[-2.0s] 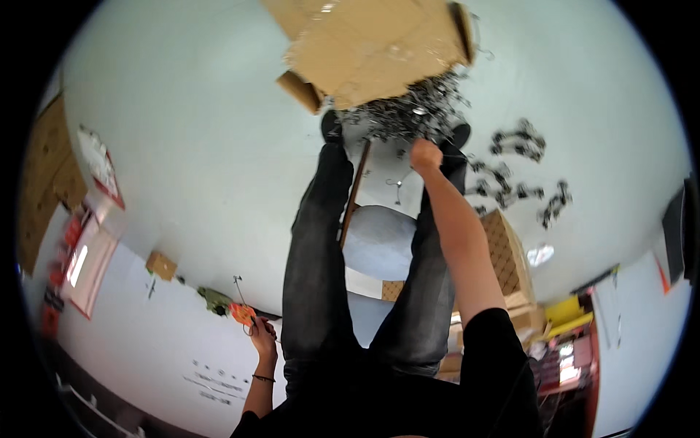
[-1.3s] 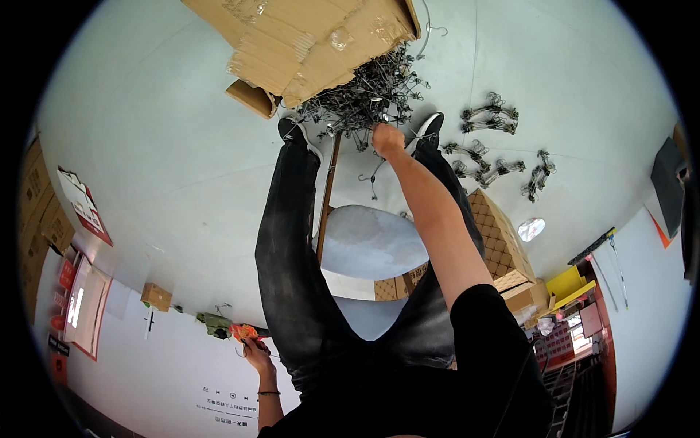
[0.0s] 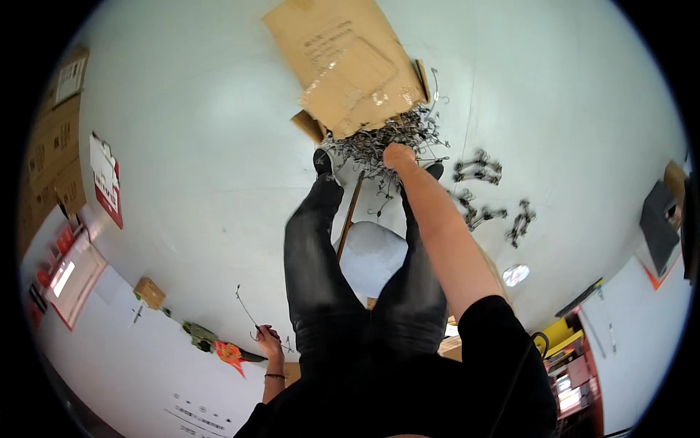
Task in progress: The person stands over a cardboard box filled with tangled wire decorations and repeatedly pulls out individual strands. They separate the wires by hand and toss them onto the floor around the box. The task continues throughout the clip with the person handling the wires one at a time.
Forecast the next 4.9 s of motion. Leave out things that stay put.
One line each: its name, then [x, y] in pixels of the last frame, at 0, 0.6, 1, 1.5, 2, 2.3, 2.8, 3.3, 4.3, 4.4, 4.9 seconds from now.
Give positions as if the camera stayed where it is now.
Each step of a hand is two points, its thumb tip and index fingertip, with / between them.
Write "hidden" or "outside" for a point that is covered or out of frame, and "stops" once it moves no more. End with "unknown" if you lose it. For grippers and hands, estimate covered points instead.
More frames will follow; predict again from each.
large torn cardboard box: [350, 74] [322, 25] outside outside outside outside outside outside outside outside outside
tangled bunch of wire hangers: [385, 140] [362, 90] outside outside outside outside outside outside outside outside outside
wire clip hanger: [258, 327] [301, 312] [308, 313] [298, 285] [141, 143] [110, 60] [100, 44] hidden [98, 37] [102, 27] outside
left hand: [259, 326]/[269, 329] [267, 313]/[278, 317] [265, 315]/[276, 315] [243, 275]/[254, 272] [113, 115]/[120, 118] [104, 46]/[107, 49] [100, 36]/[104, 40] [89, 49]/[92, 54] [102, 33]/[104, 39] [105, 24]/[107, 30] unknown
right hand: [389, 157]/[392, 158] [403, 60]/[425, 66] outside outside outside outside outside outside outside outside outside

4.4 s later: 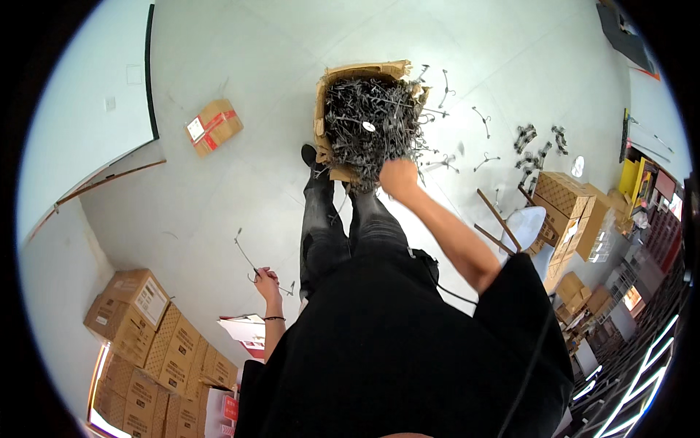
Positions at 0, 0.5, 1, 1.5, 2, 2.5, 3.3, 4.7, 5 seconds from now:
tangled bunch of wire hangers: [372, 127] [379, 122] [401, 122] [379, 119] [377, 118] [378, 117] [372, 118] [369, 128] [371, 131]
wire clip hanger: [257, 272] [318, 128] [503, 111] [508, 108] stops
left hand: [259, 267]/[268, 269] [322, 138]/[322, 140] [390, 137]/[384, 119] [349, 179]/[350, 177] [352, 172]/[352, 172] [345, 166]/[346, 167] [366, 172]/[352, 179] [360, 207]/[353, 212] [351, 199]/[344, 205]
right hand: [386, 175]/[389, 176] [368, 176]/[370, 170] [377, 200]/[377, 186] [391, 134]/[395, 127] [391, 141]/[391, 140] [389, 147]/[386, 140] [393, 148]/[397, 149] [398, 177]/[400, 184] [391, 174]/[398, 184]

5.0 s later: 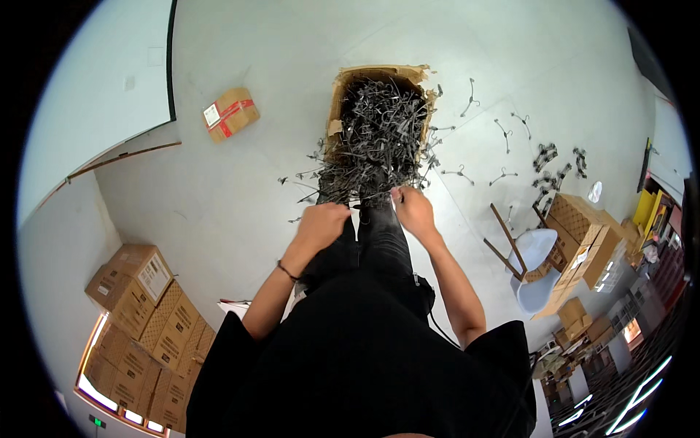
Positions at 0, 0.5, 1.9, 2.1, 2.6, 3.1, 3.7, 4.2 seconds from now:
tangled bunch of wire hangers: [377, 139] [386, 139] [391, 132] [397, 134] [391, 133] [390, 132] [380, 131] [383, 133]
left hand: [350, 209]/[342, 214] [363, 203]/[355, 205] [332, 175]/[327, 171] [364, 190]/[358, 187] [344, 193]/[342, 183] [355, 222]/[362, 203] [324, 215]/[325, 199] [310, 231]/[310, 223]
right hand: [395, 186]/[402, 195] [409, 182]/[410, 189] [403, 168]/[402, 174] [415, 158]/[413, 166] [411, 185]/[414, 169] [418, 131]/[420, 133] [413, 146]/[410, 145] [414, 153]/[418, 142]

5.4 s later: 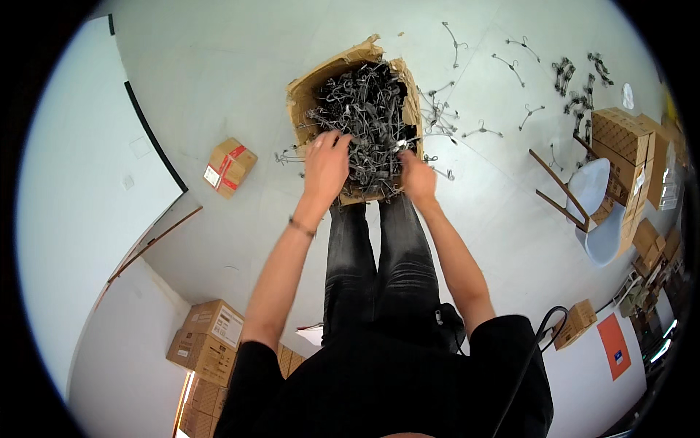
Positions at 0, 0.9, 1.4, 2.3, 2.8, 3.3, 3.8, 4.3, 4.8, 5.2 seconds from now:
wire clip hanger: hidden hidden hidden hidden [400, 156] [430, 185] [431, 198] [433, 234] [388, 231] [379, 234]
left hand: [345, 154]/[349, 139] [385, 173]/[388, 173] [379, 173]/[380, 163] [389, 174]/[391, 168] [383, 158]/[376, 158] [406, 192]/[401, 195] [407, 214]/[407, 211] [409, 241]/[406, 243] [347, 242]/[343, 248] [341, 240]/[335, 247]
right hand: [406, 159]/[404, 157] [426, 169]/[424, 160] [417, 163]/[426, 159] [422, 158]/[424, 159] [424, 161]/[430, 171] [462, 181]/[462, 196] [465, 186]/[468, 207] [471, 214]/[474, 235] [422, 227]/[428, 245] [417, 223]/[424, 242]

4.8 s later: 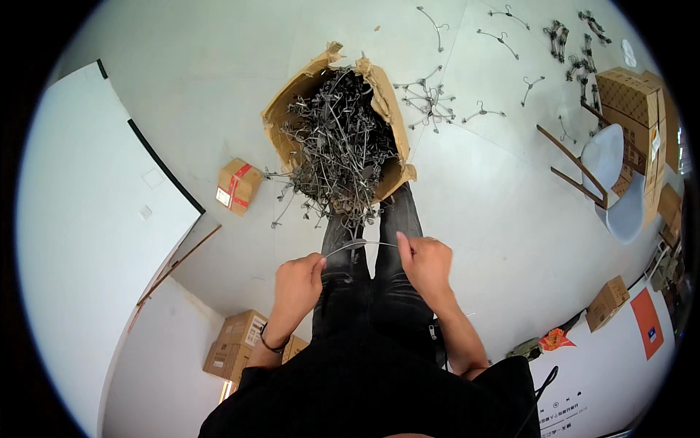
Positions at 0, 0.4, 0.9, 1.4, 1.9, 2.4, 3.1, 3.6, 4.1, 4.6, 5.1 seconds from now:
tangled bunch of wire hangers: [340, 142] [340, 142] [344, 137] [347, 132] [349, 135] [356, 136] [360, 130] [352, 128] stops
wire clip hanger: [354, 244] [354, 238] [359, 240] [378, 199] [403, 204] [445, 210] [478, 126] [494, 104] stops
left hand: [324, 256]/[322, 262] [318, 254]/[316, 261] [333, 269]/[330, 273] [350, 231]/[352, 230] [352, 254]/[354, 255] [380, 256]/[380, 254] [401, 229]/[403, 220] [370, 161]/[374, 146] [365, 173]/[364, 168] [376, 171]/[374, 166] [365, 180]/[367, 177]
right hand: [399, 232]/[411, 249] [392, 229]/[406, 247] [371, 184]/[391, 179] [380, 151]/[393, 155] [374, 169]/[391, 176] [395, 173]/[410, 180] [403, 165]/[415, 168] [393, 163]/[393, 159] [374, 170]/[376, 170] [385, 143]/[393, 136] [380, 125]/[393, 132]

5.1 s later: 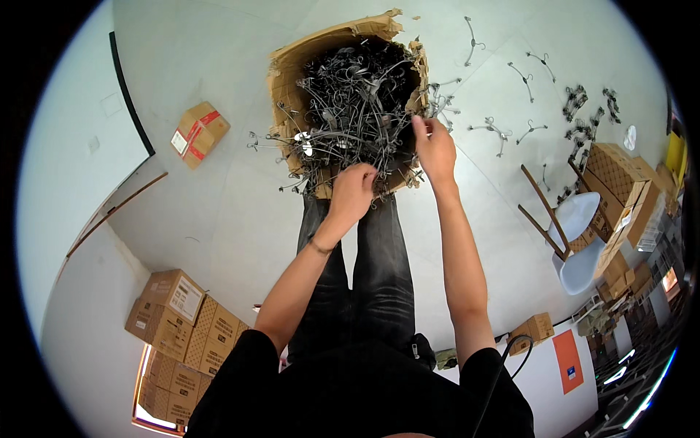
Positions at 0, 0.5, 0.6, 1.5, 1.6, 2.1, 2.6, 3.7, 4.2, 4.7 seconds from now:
tangled bunch of wire hangers: [354, 111] [354, 116] [355, 119] [350, 114] [349, 117] [353, 112] [353, 120] [365, 115] [366, 115] [377, 121]
wire clip hanger: hidden hidden hidden hidden hidden [410, 157] [410, 180] [428, 178] [430, 174] [462, 174]
left hand: [371, 176]/[373, 173] [370, 197]/[367, 200] [354, 212]/[353, 215] [377, 175]/[374, 173] [373, 189]/[370, 189] [388, 152]/[390, 160] [373, 197]/[379, 204] [402, 180]/[402, 185] [397, 164]/[398, 164] [444, 165]/[441, 163]
right hand: [411, 122]/[418, 134] [409, 140]/[415, 147] [404, 156]/[412, 162] [401, 137]/[410, 129] [413, 142]/[423, 134] [420, 145]/[401, 149] [413, 168]/[404, 170] [438, 176]/[430, 176] [442, 167]/[427, 170] [472, 168]/[457, 164]

